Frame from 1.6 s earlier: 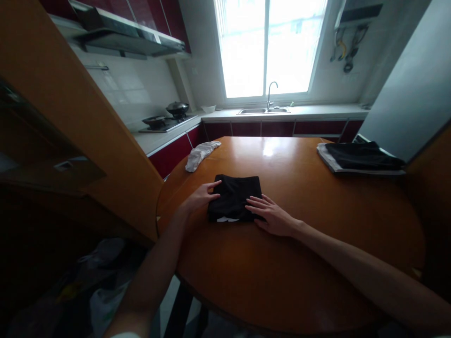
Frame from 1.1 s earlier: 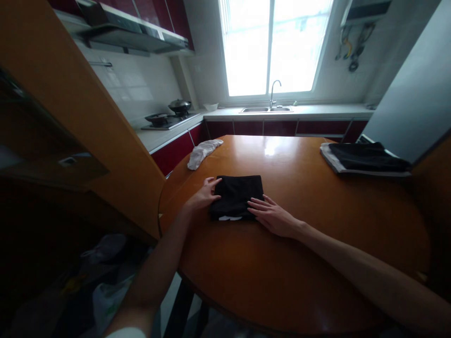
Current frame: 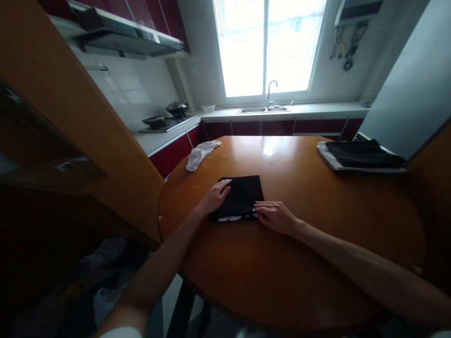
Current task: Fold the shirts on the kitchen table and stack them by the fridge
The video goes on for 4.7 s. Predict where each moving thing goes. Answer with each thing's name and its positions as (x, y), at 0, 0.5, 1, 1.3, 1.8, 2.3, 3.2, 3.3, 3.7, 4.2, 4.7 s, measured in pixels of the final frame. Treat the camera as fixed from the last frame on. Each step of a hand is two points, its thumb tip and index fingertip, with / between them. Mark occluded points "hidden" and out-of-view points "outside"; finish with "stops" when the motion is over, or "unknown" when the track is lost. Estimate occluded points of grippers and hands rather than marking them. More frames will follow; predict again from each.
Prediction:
black shirt with white lettering: (237, 197) (237, 198) (239, 198) (239, 194) (241, 198) (240, 197) (236, 197) (235, 197) (236, 197) (238, 195) (270, 168)
left hand: (231, 188)/(233, 181) (230, 190)/(230, 181) (233, 187)/(234, 178) (244, 200)/(247, 188) (242, 200)/(243, 188) (241, 195)/(241, 184) (222, 185)/(217, 183) (223, 185)/(219, 183) (226, 182)/(219, 172) (227, 179)/(216, 164) (247, 158)/(235, 141)
right hand: (259, 214)/(252, 215) (255, 227)/(245, 218) (251, 237)/(238, 230) (247, 198)/(242, 183) (253, 180)/(257, 173) (246, 204)/(245, 190) (247, 202)/(247, 189) (247, 202)/(246, 189) (247, 202)/(246, 190) (255, 186)/(261, 175) (291, 158)/(289, 157)

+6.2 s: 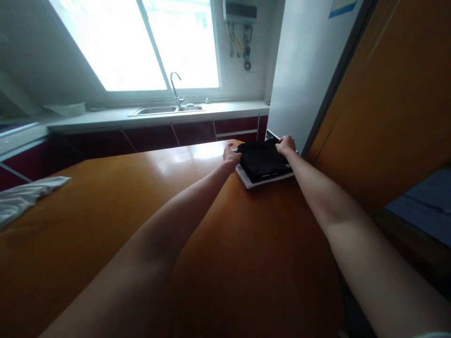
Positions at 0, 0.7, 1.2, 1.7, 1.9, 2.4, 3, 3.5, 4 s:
white T-shirt: (25, 196) (25, 196) (25, 196) (25, 196) (25, 196) (25, 196) (21, 219) (92, 223) (127, 215)
left hand: (241, 154)/(234, 143) (262, 198)/(262, 181) (166, 235)/(170, 218) (130, 277)/(136, 250) (132, 275)/(139, 248) (37, 272)/(44, 249) outside (109, 290)/(127, 262) (60, 267)/(68, 253)
right hand: (277, 144)/(279, 142) (242, 152)/(246, 145) (195, 204)/(198, 191) (165, 248)/(176, 224) (167, 247)/(178, 224) (171, 247)/(180, 226) (172, 246)/(181, 226) (172, 246)/(180, 225) (162, 253)/(163, 229)

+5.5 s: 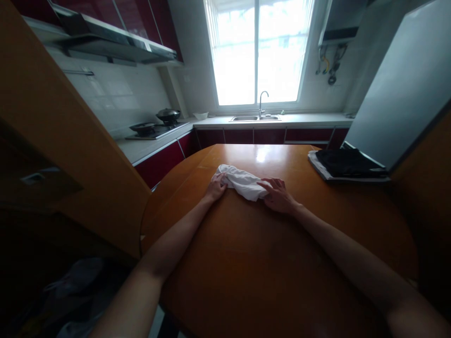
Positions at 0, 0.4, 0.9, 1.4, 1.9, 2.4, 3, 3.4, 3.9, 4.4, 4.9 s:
white T-shirt: (244, 183) (250, 186) (250, 185) (257, 202) (267, 176) (270, 170) (262, 193) (266, 201) (254, 217) (259, 209) (258, 208)
left hand: (226, 184)/(227, 173) (228, 182)/(229, 179) (228, 184)/(228, 185) (229, 186)/(229, 188) (237, 160)/(241, 154) (245, 178)/(250, 173) (232, 198)/(229, 201) (231, 193)/(234, 189) (255, 193)/(260, 186) (235, 205)/(247, 199) (223, 197)/(223, 193)
right hand: (266, 199)/(257, 184) (266, 191)/(269, 196) (266, 196)/(269, 197) (277, 193)/(276, 196) (291, 161)/(291, 164) (283, 189)/(280, 183) (294, 210)/(283, 204) (280, 228)/(280, 222) (267, 206)/(260, 205) (274, 212)/(275, 208) (288, 190)/(285, 187)

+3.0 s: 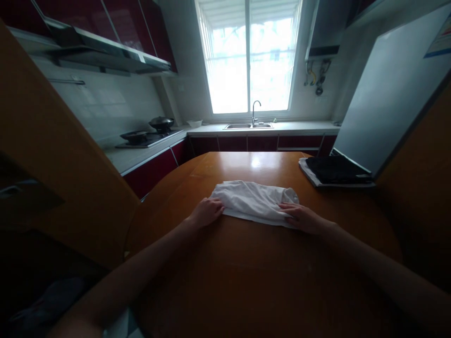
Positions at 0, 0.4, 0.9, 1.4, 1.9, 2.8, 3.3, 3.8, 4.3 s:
white T-shirt: (254, 202) (258, 210) (245, 228) (251, 218) (251, 217) (251, 151) (248, 176) stops
left hand: (224, 207)/(221, 211) (224, 202)/(227, 198) (247, 201)/(252, 194) (227, 215)/(239, 208) (215, 206)/(215, 203) (219, 155)/(222, 154) (222, 182)/(222, 180) (224, 180)/(224, 178) (216, 185)/(214, 181)
right hand: (286, 219)/(276, 212) (272, 238)/(273, 232) (259, 216)/(252, 215) (266, 221)/(268, 216) (280, 198)/(277, 194) (284, 151)/(283, 151) (278, 179)/(276, 179) (272, 180)/(271, 180) (283, 181)/(282, 184)

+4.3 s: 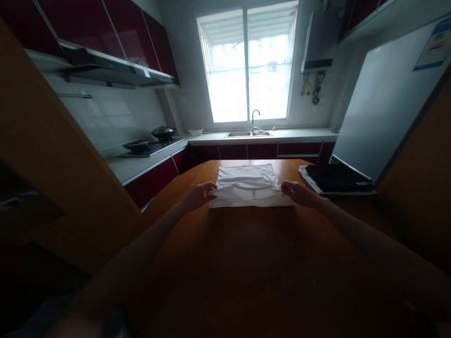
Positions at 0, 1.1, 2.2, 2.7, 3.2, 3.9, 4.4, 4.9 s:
white T-shirt: (249, 187) (252, 209) (252, 210) (252, 210) (253, 211) (254, 229) stops
left hand: (217, 195)/(216, 190) (234, 227)/(235, 222) (234, 245)/(238, 243) (231, 246)/(237, 244) (228, 263)/(231, 267) (232, 230)/(234, 218) (245, 213)/(242, 203) (242, 192)/(240, 185)
right hand: (284, 189)/(283, 193) (274, 221)/(274, 220) (276, 243)/(274, 239) (286, 239)/(281, 239) (294, 263)/(288, 264) (273, 227)/(269, 215) (262, 216)/(264, 203) (257, 197)/(258, 187)

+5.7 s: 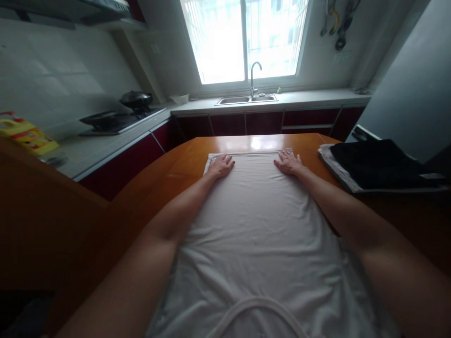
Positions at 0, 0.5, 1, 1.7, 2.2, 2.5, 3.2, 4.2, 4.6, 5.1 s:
white T-shirt: (256, 225) (257, 229) (251, 237) (252, 225) (258, 237) (257, 239) (257, 245) (253, 240) (255, 244) (254, 253)
left hand: (234, 162)/(231, 157) (260, 220)/(263, 201) (225, 250)/(227, 226) (212, 226)/(205, 208) (249, 280)/(254, 246) (254, 304)/(260, 264) outside/(260, 267) (163, 241)/(160, 227) (155, 258)/(144, 256) (158, 258)/(159, 244)
right hand: (274, 160)/(280, 153) (264, 209)/(262, 192) (271, 263)/(267, 232) (294, 214)/(306, 201) (270, 259)/(264, 234) (270, 285)/(262, 255) (263, 307)/(254, 264) (262, 298)/(253, 263) (263, 296)/(254, 263) (263, 290)/(252, 264)

